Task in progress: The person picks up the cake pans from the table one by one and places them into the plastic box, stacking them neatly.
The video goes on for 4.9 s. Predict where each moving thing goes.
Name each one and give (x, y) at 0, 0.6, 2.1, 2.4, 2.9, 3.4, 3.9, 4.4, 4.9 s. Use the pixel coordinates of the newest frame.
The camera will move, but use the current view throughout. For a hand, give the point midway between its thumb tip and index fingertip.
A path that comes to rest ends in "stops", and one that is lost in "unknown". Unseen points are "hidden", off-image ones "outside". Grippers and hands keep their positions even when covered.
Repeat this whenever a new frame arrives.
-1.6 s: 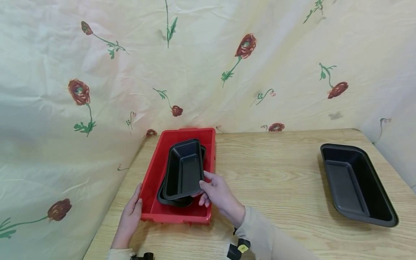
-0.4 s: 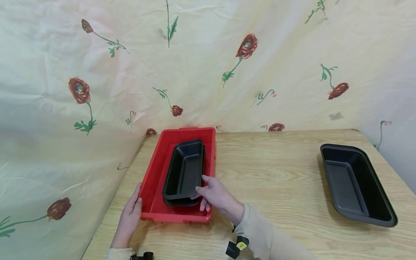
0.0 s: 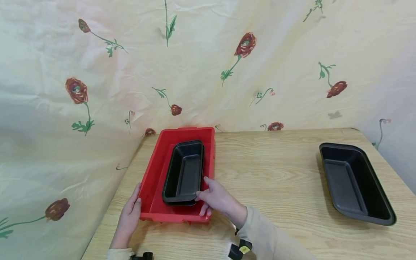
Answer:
right hand: (206, 185) (213, 185) (257, 191) (271, 190) (299, 195) (336, 194) (360, 196) (388, 198) (406, 197)

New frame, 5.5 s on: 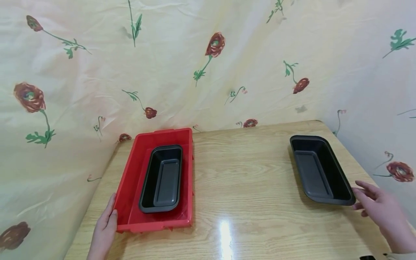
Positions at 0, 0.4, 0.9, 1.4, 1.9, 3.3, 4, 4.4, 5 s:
black loaf cake pan: (321, 169) (321, 170) (321, 170) (320, 169) (313, 167) (285, 161) (270, 161) (260, 160) (248, 157)
right hand: (362, 185) (356, 186) (358, 186) (355, 186) (346, 180) (321, 176) (305, 174) (294, 171) (281, 167)

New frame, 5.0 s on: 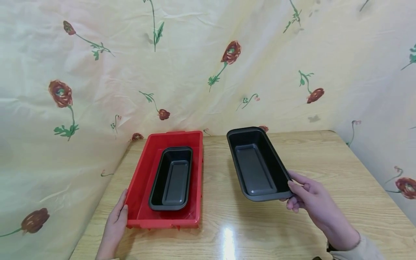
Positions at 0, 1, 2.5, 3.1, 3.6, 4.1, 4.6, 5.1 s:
black loaf cake pan: (259, 164) (236, 163) (207, 164) (189, 170) (182, 172) (177, 174) (174, 176) (170, 177)
right hand: (292, 176) (265, 174) (233, 175) (215, 180) (205, 180) (200, 181) (194, 182) (191, 183)

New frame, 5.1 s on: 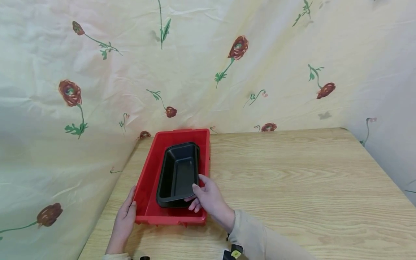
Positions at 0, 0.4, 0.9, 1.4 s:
right hand: (199, 179) (200, 182) (204, 188) (210, 188)

